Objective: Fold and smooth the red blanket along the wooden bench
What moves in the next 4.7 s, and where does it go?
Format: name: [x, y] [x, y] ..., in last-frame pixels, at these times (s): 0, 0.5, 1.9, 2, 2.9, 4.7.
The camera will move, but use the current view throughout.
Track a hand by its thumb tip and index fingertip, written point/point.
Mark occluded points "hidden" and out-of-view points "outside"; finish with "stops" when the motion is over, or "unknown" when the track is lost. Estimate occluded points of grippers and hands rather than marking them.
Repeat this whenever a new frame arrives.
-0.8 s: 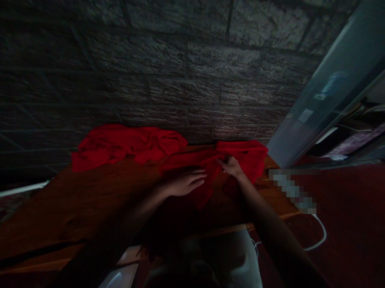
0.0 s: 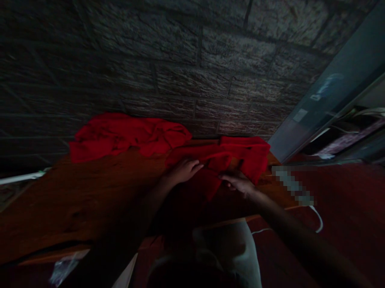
left hand: [202, 166]/[199, 169] [201, 166]/[199, 166] [196, 166]/[192, 150] [193, 170]/[188, 152] [211, 192]/[212, 169] [178, 155]/[173, 150]
right hand: [219, 176]/[223, 180] [217, 180]/[220, 182] [225, 154]/[222, 149] unknown

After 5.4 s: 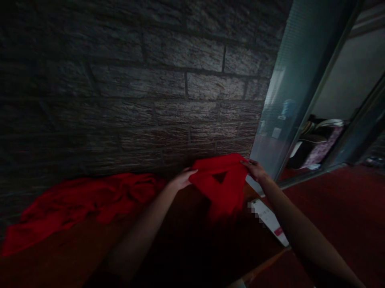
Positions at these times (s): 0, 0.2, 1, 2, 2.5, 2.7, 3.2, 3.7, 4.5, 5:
left hand: [200, 171]/[199, 170] [203, 173]/[202, 175] [201, 176]/[195, 174] [202, 179]/[199, 178] [200, 179]/[197, 175] [198, 181]/[196, 177] [202, 179]/[197, 174] [199, 176]/[195, 172] [239, 204]/[238, 187] [241, 209]/[239, 190]

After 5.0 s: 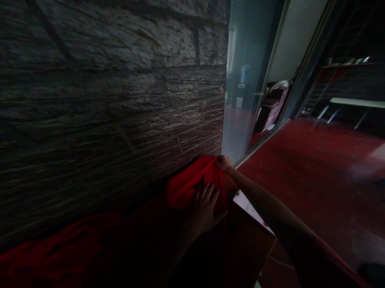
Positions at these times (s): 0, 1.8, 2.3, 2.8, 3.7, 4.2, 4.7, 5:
left hand: [227, 213]/[220, 189] [173, 195]/[175, 179] [175, 190]/[173, 179] [172, 187]/[172, 178] [175, 188]/[171, 177] [168, 192]/[168, 181] [169, 185]/[165, 184] [174, 188]/[168, 183]
right hand: [215, 160]/[215, 161] [211, 161]/[212, 161] [197, 212]/[195, 185] [220, 205]/[213, 186] [219, 203]/[214, 192] [206, 206]/[207, 186] [208, 186]/[206, 180] [213, 167]/[209, 154]

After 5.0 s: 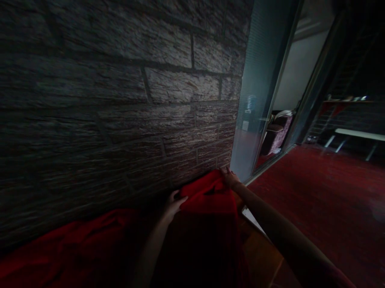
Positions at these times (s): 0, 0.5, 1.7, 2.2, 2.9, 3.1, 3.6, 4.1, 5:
red fringed scarf: [208, 194] [210, 192] [208, 192] [215, 198] [219, 201] [220, 202] [219, 203] [218, 201] [215, 197]
left hand: [189, 194]/[182, 190] [189, 193]/[183, 186] [232, 208]/[228, 192] [221, 190]/[222, 187] [219, 179]/[222, 170] [219, 179]/[223, 171] [224, 175]/[226, 169] [226, 175]/[225, 175] [228, 173]/[227, 176]
right hand: [223, 181]/[219, 169] [228, 175]/[227, 172] unknown

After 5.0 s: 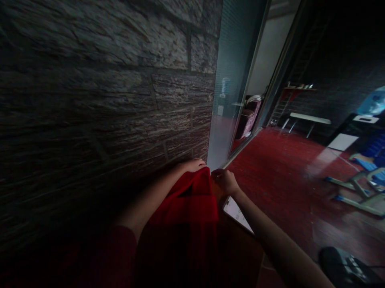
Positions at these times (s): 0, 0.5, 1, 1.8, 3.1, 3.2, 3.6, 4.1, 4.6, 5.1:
red fringed scarf: [192, 196] [194, 196] [195, 195] [191, 196] [185, 201] [185, 200] [186, 205] [187, 210] [187, 205] [184, 205]
left hand: [205, 166]/[205, 169] [206, 163]/[204, 168] [206, 163]/[204, 168] [170, 206]/[171, 190] [152, 215]/[158, 197] [153, 216]/[157, 198] [162, 226]/[163, 201] outside/[165, 282] [190, 266]/[187, 229] [154, 213]/[151, 197]
right hand: [215, 175]/[211, 176] [207, 169]/[206, 169] [209, 169]/[208, 169] [208, 170]/[205, 169] [201, 224]/[204, 208] [214, 240]/[216, 222] [217, 257]/[212, 252] outside [204, 232]/[208, 209] [205, 232]/[204, 215]

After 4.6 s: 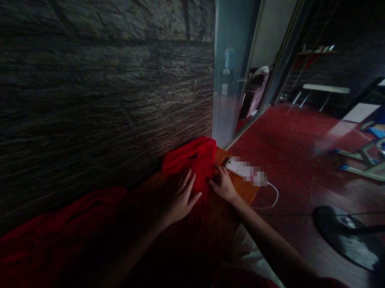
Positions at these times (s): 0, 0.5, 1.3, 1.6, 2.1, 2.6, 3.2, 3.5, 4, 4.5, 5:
left hand: [200, 195]/[197, 176] [171, 168]/[167, 158] [170, 167]/[176, 163] [173, 165]/[181, 157] [176, 164]/[183, 160] [161, 160]/[162, 159] [164, 161]/[165, 162] [165, 166]/[164, 163] [165, 163]/[166, 161] [169, 182]/[169, 160] [168, 180]/[171, 162]
right hand: [210, 178]/[212, 165] [210, 179]/[209, 169] [206, 166]/[206, 160] [194, 156]/[187, 147] [192, 153]/[186, 152] [203, 140]/[206, 134] [203, 140]/[204, 141] [202, 141]/[204, 143] [202, 141]/[206, 143] [185, 180]/[178, 164] [194, 171]/[186, 167]

